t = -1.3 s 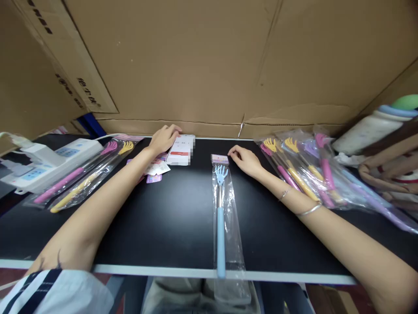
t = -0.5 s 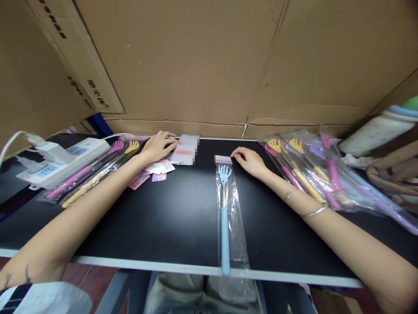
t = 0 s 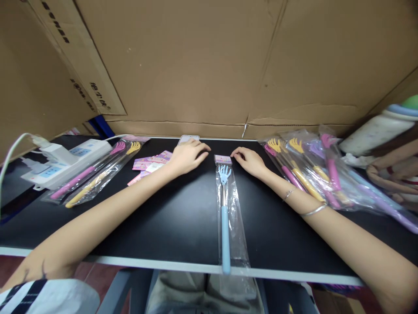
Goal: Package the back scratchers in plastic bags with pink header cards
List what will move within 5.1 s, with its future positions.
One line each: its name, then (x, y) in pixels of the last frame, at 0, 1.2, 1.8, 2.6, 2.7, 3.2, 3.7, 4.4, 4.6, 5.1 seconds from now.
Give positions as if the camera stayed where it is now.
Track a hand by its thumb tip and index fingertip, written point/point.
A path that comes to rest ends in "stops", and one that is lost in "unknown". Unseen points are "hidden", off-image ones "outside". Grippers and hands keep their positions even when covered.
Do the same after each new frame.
blue back scratcher in clear bag with pink header card: (225, 215) (223, 217) (223, 216) (223, 216) (224, 213) (222, 208) (221, 207) (221, 207) (221, 207) (226, 205)
left hand: (207, 153)/(208, 151) (222, 158)/(224, 153) (218, 156)/(224, 153) (219, 156)/(222, 151) (219, 159)/(221, 151) (217, 158)/(221, 151) (217, 158)/(221, 152) (216, 158)/(220, 152) (217, 158)/(220, 152) (221, 156)/(221, 145)

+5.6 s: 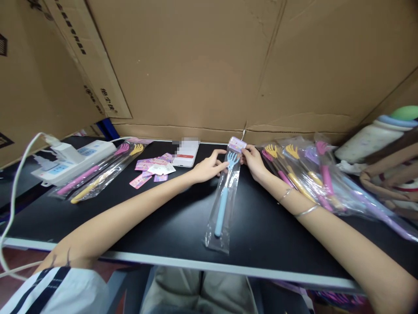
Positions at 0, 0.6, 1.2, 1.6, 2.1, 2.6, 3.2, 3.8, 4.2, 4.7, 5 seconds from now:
blue back scratcher in clear bag with pink header card: (225, 189) (214, 188) (111, 157) (97, 169) stops
yellow back scratcher: (293, 178) (293, 178) (293, 178) (293, 178) (293, 178) (293, 178) (293, 178) (292, 179) (289, 179) (248, 184) (233, 187)
clear plastic bag: (294, 176) (294, 176) (294, 176) (294, 176) (294, 176) (294, 176) (294, 176) (295, 177) (292, 177) (252, 185) (239, 188)
left hand: (229, 164)/(226, 154) (223, 175)/(217, 159) (123, 142)/(123, 135) (116, 155)/(117, 151) (164, 148)/(167, 145) (222, 169)/(224, 168) (220, 169)/(226, 168) (220, 169)/(226, 168) (220, 168)/(226, 168) (219, 166)/(226, 166) (220, 166)/(223, 160)
right hand: (240, 148)/(242, 149) (242, 145)/(241, 148) (232, 152)/(231, 156) (232, 155)/(229, 158) (229, 158)/(226, 161) (228, 162)/(225, 166) (236, 166)/(235, 166) (276, 155)/(285, 152) (276, 154)/(274, 150) (236, 157)/(238, 152) (229, 159)/(232, 154)

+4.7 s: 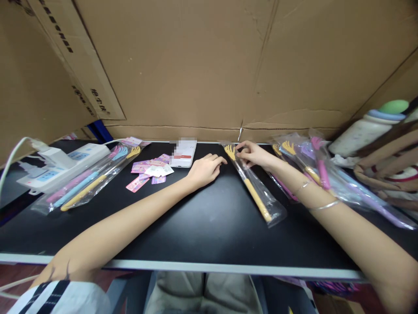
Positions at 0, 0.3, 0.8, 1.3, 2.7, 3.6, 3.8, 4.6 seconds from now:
yellow back scratcher: (248, 182) (233, 186) (233, 186) (226, 183) (222, 182) (224, 188) stops
clear plastic bag: (252, 182) (239, 186) (238, 186) (231, 183) (228, 182) (230, 188) stops
left hand: (218, 166)/(224, 164) (219, 165)/(222, 159) (222, 167)/(223, 161) (226, 168)/(225, 161) (220, 166)/(223, 160) (222, 165)/(221, 159) stops
right hand: (235, 156)/(236, 150) (228, 158)/(231, 153) (229, 160)/(227, 156) (229, 161)/(227, 156) (229, 164)/(223, 162) (230, 161)/(226, 154) stops

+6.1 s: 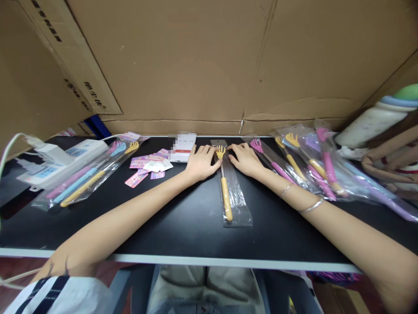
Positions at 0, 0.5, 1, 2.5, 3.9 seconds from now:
yellow back scratcher: (224, 181) (223, 182) (224, 180) (208, 139) (248, 140)
clear plastic bag: (230, 181) (229, 182) (227, 180) (195, 117) (152, 99)
left hand: (222, 159)/(218, 151) (222, 159)/(219, 149) (224, 157)/(221, 140) (193, 108)/(177, 84) (126, 79)/(111, 62)
right hand: (230, 155)/(227, 150) (229, 154)/(228, 151) (229, 148)/(233, 140) (229, 175)/(220, 173) (256, 147)/(255, 154)

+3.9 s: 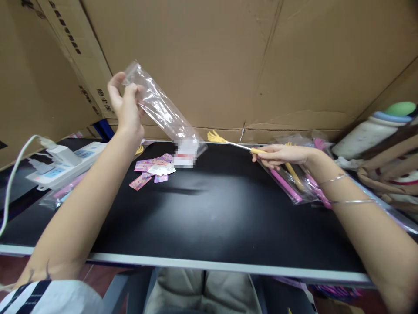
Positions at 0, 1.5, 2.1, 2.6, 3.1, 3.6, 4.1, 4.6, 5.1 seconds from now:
yellow back scratcher: (248, 148) (218, 161) (237, 151) (241, 153) (258, 145) (258, 148) (256, 154) (238, 159) (226, 163)
clear plastic bag: (162, 108) (221, 198) (221, 198) (238, 213) (211, 141) (190, 132) (188, 145) (198, 155) (197, 160)
left hand: (139, 89)/(126, 75) (218, 164)/(214, 162) (210, 163)/(230, 160) (231, 199)/(246, 203) (210, 149)/(204, 141) (192, 141)/(190, 131) (195, 155)/(191, 147) (210, 164)/(207, 151) (214, 167)/(213, 157)
right hand: (256, 155)/(254, 162) (225, 166)/(226, 166) (237, 154)/(238, 157) (242, 155)/(241, 155) (258, 148)/(257, 149) (260, 150)/(259, 152) (259, 157)/(256, 157) (243, 162)/(240, 163) (233, 167)/(235, 165)

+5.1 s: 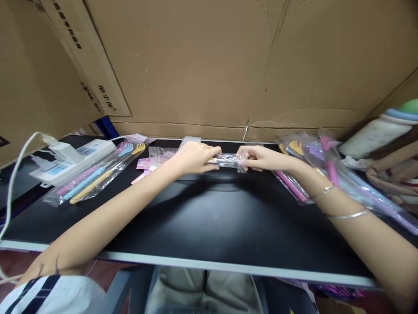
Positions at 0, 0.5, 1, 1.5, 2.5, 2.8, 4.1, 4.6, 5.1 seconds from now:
yellow back scratcher: (230, 161) (230, 158) (228, 151) (199, 156) (206, 164) (206, 160) (236, 197) stops
clear plastic bag: (199, 159) (196, 155) (196, 150) (193, 156) (202, 161) (202, 158) (232, 199) stops
left hand: (217, 166)/(216, 156) (210, 158)/(209, 151) (207, 153)/(206, 146) (209, 156)/(211, 152) (219, 166)/(217, 162) (223, 171)/(223, 156) (210, 180)/(222, 170) (160, 162)/(163, 156) (162, 161)/(163, 159)
right hand: (237, 166)/(239, 163) (245, 143)/(238, 153) (248, 140)/(250, 149) (241, 151)/(231, 156) (225, 171)/(230, 168) (232, 156)/(237, 154) (228, 166)/(227, 163) stops

